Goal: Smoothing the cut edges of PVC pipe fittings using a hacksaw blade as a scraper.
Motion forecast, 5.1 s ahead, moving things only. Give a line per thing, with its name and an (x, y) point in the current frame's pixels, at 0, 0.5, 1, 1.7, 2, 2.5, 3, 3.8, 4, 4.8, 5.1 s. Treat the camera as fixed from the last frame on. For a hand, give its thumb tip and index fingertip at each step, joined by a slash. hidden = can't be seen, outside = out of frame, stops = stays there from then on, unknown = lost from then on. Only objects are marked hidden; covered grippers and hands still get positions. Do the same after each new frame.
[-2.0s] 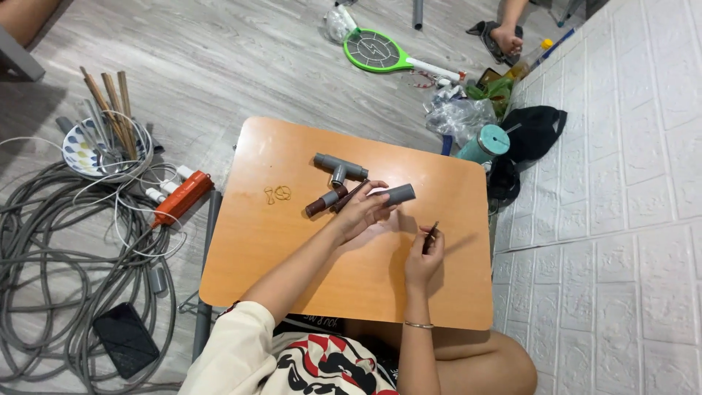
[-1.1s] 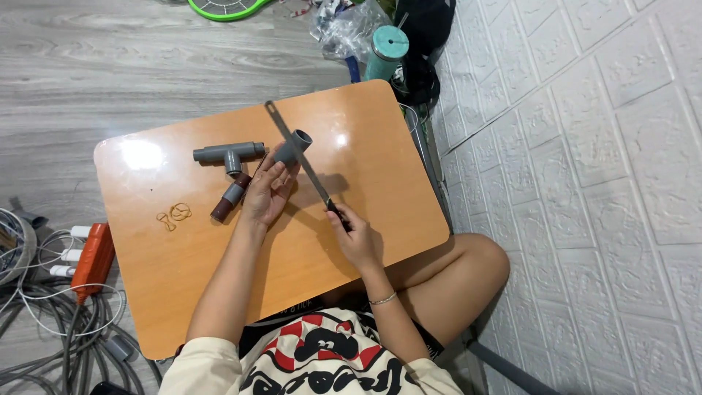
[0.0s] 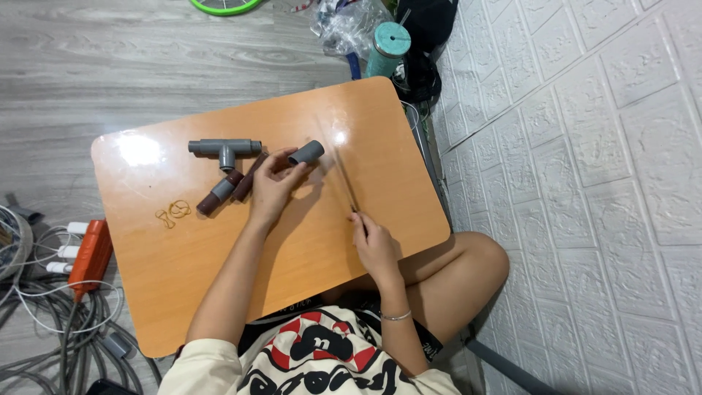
short gray PVC pipe fitting: (306, 154) (321, 160) (320, 160) (323, 158) (325, 162) (323, 161) (326, 163) stops
hacksaw blade with black grip: (342, 179) (330, 172) (327, 168) (334, 173) (337, 180) (319, 147) (341, 185) (332, 157) stops
left hand: (303, 165)/(295, 148) (319, 172)/(309, 154) (317, 172)/(311, 157) (320, 171)/(314, 158) (321, 175)/(315, 160) (321, 175)/(315, 160) (324, 177)/(317, 163) stops
right hand: (355, 215)/(348, 215) (347, 219)/(348, 214) (348, 216)/(348, 219) (354, 219)/(356, 223) (357, 226)/(363, 220) (341, 192)/(341, 204) (359, 231)/(367, 224) (351, 200)/(343, 215) (356, 204)/(346, 209) stops

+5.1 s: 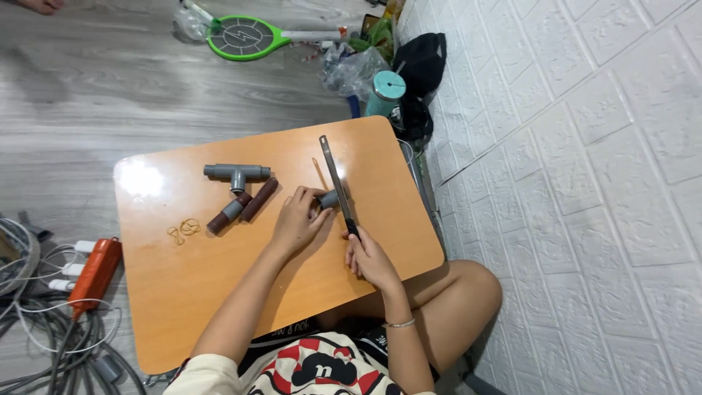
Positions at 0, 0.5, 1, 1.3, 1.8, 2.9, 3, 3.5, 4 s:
hacksaw blade with black grip: (339, 189) (338, 188) (339, 188) (337, 189) (353, 186) (337, 190) (333, 190) (330, 195) (327, 192)

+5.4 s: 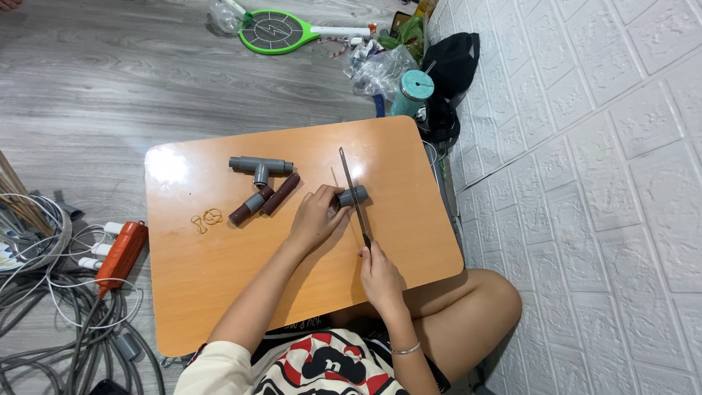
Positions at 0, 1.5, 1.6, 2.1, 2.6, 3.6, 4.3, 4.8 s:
hacksaw blade with black grip: (354, 200) (355, 199) (355, 199) (355, 198) (356, 202) (356, 199) (351, 180) (355, 197)
right hand: (367, 248)/(361, 257) (367, 248)/(362, 256) (368, 248)/(363, 259) (367, 248)/(361, 256) (368, 250)/(363, 259) (369, 248)/(372, 248) (364, 230)/(364, 235) (374, 243)/(374, 249)

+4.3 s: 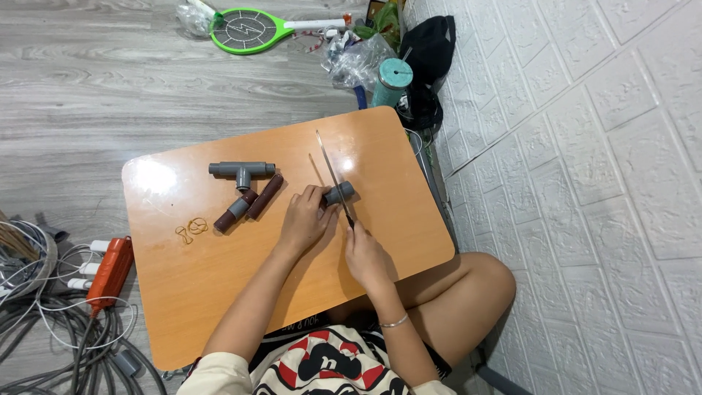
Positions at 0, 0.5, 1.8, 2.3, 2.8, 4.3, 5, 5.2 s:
hacksaw blade with black grip: (335, 179) (341, 196) (338, 184) (340, 193) (335, 186) (346, 212) (343, 206) (340, 202)
right hand: (353, 228)/(354, 233) (364, 240)/(366, 246) (357, 229)/(358, 239) (360, 237)/(361, 242) (364, 229)/(364, 230) (367, 262)/(370, 264) (366, 248)/(367, 264) (361, 246)/(359, 257)

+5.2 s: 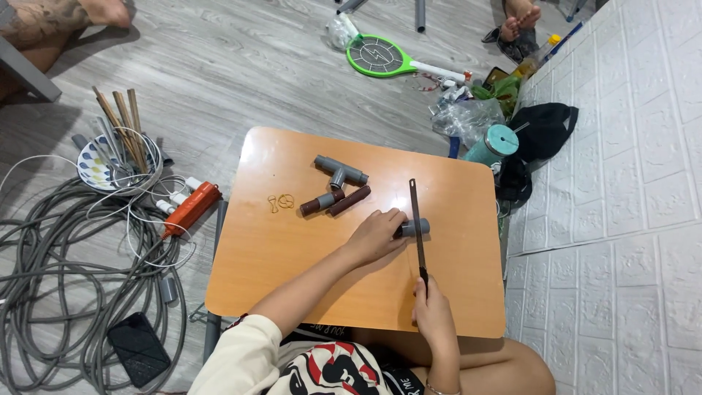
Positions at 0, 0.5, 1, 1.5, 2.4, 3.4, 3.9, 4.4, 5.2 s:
hacksaw blade with black grip: (418, 233) (419, 232) (419, 233) (420, 233) (420, 235) (423, 256) (423, 240) (421, 241) (424, 236)
right hand: (421, 282)/(413, 291) (422, 282)/(415, 296) (422, 283)/(414, 297) (421, 282)/(414, 298) (426, 293)/(414, 295) (426, 316)/(425, 323) (422, 295)/(423, 299) (414, 294)/(419, 292) (426, 288)/(428, 284)

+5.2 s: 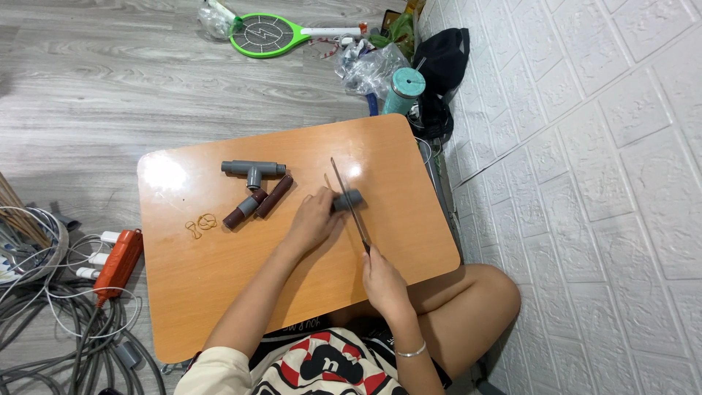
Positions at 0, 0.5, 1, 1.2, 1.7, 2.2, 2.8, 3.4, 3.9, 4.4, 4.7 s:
hacksaw blade with black grip: (350, 205) (345, 182) (361, 228) (359, 223) (343, 180) (355, 210) (342, 181) (354, 214) (345, 182) (354, 210) (356, 219)
right hand: (367, 252)/(372, 247) (364, 231)/(363, 231) (376, 280)/(377, 278) (374, 274)/(375, 275) (361, 228)/(363, 226) (371, 257)/(369, 262) (358, 222)/(354, 234) (366, 262)/(368, 266) (359, 230)/(358, 246) (364, 259)/(365, 271) (366, 272)/(368, 277)

